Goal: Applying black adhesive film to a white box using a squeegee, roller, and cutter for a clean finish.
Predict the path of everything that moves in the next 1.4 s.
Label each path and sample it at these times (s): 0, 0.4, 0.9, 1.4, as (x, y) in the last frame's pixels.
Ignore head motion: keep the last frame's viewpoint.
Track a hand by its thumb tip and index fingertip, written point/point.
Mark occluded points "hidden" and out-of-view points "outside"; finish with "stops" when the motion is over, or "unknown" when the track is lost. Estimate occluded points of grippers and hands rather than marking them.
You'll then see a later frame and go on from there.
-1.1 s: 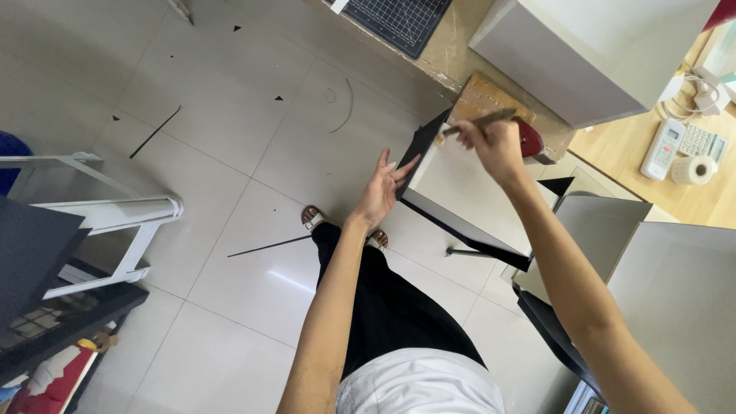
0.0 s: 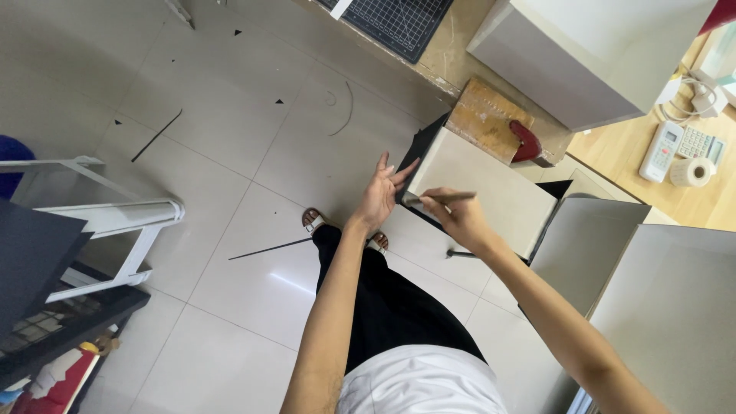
small wooden-handled glue brush: (443, 199) (486, 116) outside outside
left hand: (391, 167)/(384, 151) (390, 167)/(383, 153) (366, 127)/(377, 119) outside
right hand: (423, 196)/(421, 194) (470, 117)/(470, 131) outside outside

